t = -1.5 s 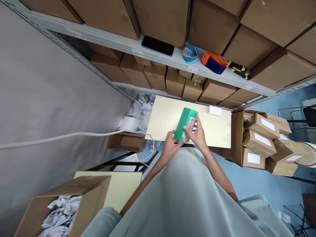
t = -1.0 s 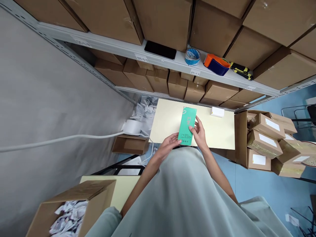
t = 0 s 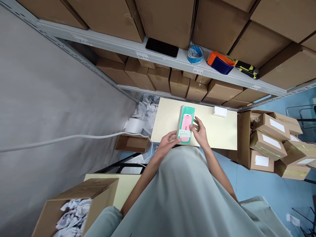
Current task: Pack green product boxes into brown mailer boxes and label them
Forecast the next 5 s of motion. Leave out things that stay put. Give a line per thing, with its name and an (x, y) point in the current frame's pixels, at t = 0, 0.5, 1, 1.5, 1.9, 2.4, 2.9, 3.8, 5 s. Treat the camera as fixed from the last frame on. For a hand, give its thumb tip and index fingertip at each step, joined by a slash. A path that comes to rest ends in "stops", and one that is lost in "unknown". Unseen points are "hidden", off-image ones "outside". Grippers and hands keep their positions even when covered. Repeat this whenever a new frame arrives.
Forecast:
green product box: (186, 124) (185, 125) (183, 123) (186, 126) (182, 125) (187, 126) (185, 125) (182, 127) (167, 113)
left hand: (182, 139)/(179, 132) (179, 135)/(177, 131) (182, 136)/(175, 130) (181, 136)/(181, 132) (183, 138)/(176, 130) (180, 138)/(179, 131) (184, 140)/(177, 131) (178, 140)/(174, 129) (170, 123)/(163, 118)
right hand: (189, 125)/(194, 116) (187, 128)/(191, 117) (184, 127)/(191, 117) (187, 128)/(190, 119) (185, 128)/(191, 119) (187, 130)/(190, 120) (185, 127)/(192, 120) (184, 128)/(193, 121) (167, 109)/(172, 102)

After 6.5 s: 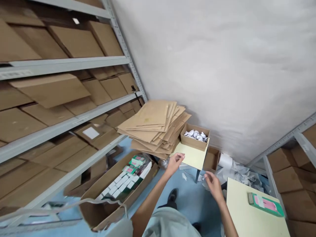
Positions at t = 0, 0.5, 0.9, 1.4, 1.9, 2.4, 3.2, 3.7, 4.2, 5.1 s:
brown mailer box: (154, 114) (154, 114) (154, 116) (155, 117) (166, 122) (235, 176) outside outside outside outside
left hand: (185, 156)/(182, 158) (139, 129)/(139, 129) (136, 126)/(134, 124) (134, 126)/(133, 124) (147, 129)/(151, 127) (220, 170)/(220, 167) (277, 229)/outside (269, 224)/(273, 231) (261, 226)/(267, 223) outside
right hand: (205, 174)/(204, 173) (165, 136)/(167, 136) (158, 123)/(162, 122) (159, 124)/(162, 125) (171, 135)/(173, 136) (269, 228)/(276, 230) outside outside outside outside

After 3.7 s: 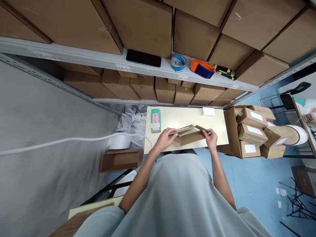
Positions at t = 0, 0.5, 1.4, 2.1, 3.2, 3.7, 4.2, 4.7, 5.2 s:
brown mailer box: (189, 135) (191, 130) (197, 130) (200, 132) (198, 130) stops
left hand: (175, 135)/(177, 131) (175, 134)/(171, 128) (182, 133)/(182, 127) (189, 136)/(184, 128) (187, 130)/(185, 127) (187, 127)/(184, 126) stops
right hand: (203, 129)/(204, 133) (209, 125)/(207, 130) (206, 124)/(206, 123) (209, 128)/(207, 127) (204, 127)/(202, 124) (201, 126)/(201, 123) stops

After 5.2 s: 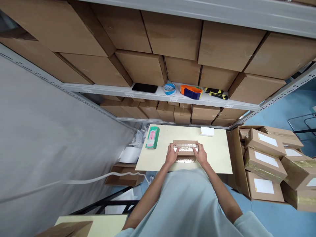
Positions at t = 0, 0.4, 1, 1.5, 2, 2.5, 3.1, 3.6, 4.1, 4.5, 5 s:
orange and blue tape dispenser: (191, 92) (191, 92) (189, 91) (191, 110) (191, 155) (192, 161) (191, 164) (192, 166) (196, 152) (195, 144) (195, 144)
left hand: (178, 147)/(176, 146) (183, 134)/(184, 131) (190, 109)/(192, 97) (183, 119)/(182, 113) (180, 151)/(179, 145) (182, 157)/(183, 149) (184, 160)/(183, 161) (181, 160)/(181, 162) (163, 148)/(162, 150) (166, 146)/(166, 147) (173, 147)/(173, 148)
right hand: (194, 147)/(195, 144) (193, 128)/(195, 127) (193, 95)/(193, 92) (191, 117)/(193, 117) (191, 163)/(194, 163) (186, 169)/(191, 161) (188, 175)/(194, 165) (191, 177)/(196, 168) (197, 161)/(204, 158) (193, 150)/(201, 149) (193, 148)/(202, 147)

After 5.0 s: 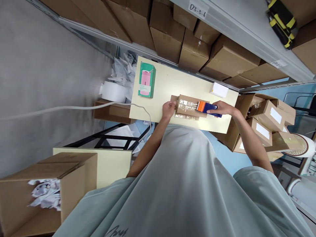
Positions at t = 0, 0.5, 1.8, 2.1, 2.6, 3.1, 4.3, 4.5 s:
brown mailer box: (188, 107) (188, 107) (197, 110) (199, 110) (199, 110) (198, 111) (200, 112) (201, 112)
orange and blue tape dispenser: (208, 109) (208, 109) (224, 115) (223, 114) (215, 112) (215, 112) (238, 3) (239, 10)
left hand: (175, 102)/(175, 104) (176, 103)/(175, 100) (198, 118)/(192, 95) (199, 117)/(193, 95) (198, 117)/(192, 94) (196, 119)/(193, 95) (212, 80)/(206, 61) (203, 106)/(200, 92)
right hand: (206, 114)/(213, 113) (205, 115)/(213, 114) (224, 120)/(226, 119) (221, 117)/(224, 117) (211, 117)/(218, 116) (216, 115)/(218, 116) (237, 14)/outside (229, 74)/(233, 62)

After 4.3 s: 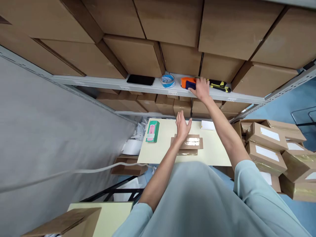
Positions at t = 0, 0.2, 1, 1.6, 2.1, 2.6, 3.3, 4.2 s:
left hand: (190, 119)/(182, 110) (192, 138)/(188, 129) (194, 148)/(191, 139) (184, 143)/(178, 135) (180, 144)/(174, 136) (177, 144)/(170, 134) (176, 145)/(172, 135) (175, 143)/(171, 137)
right hand: (188, 88)/(196, 81) (198, 113)/(201, 105) (199, 140)/(201, 137) (191, 140)/(200, 136) stops

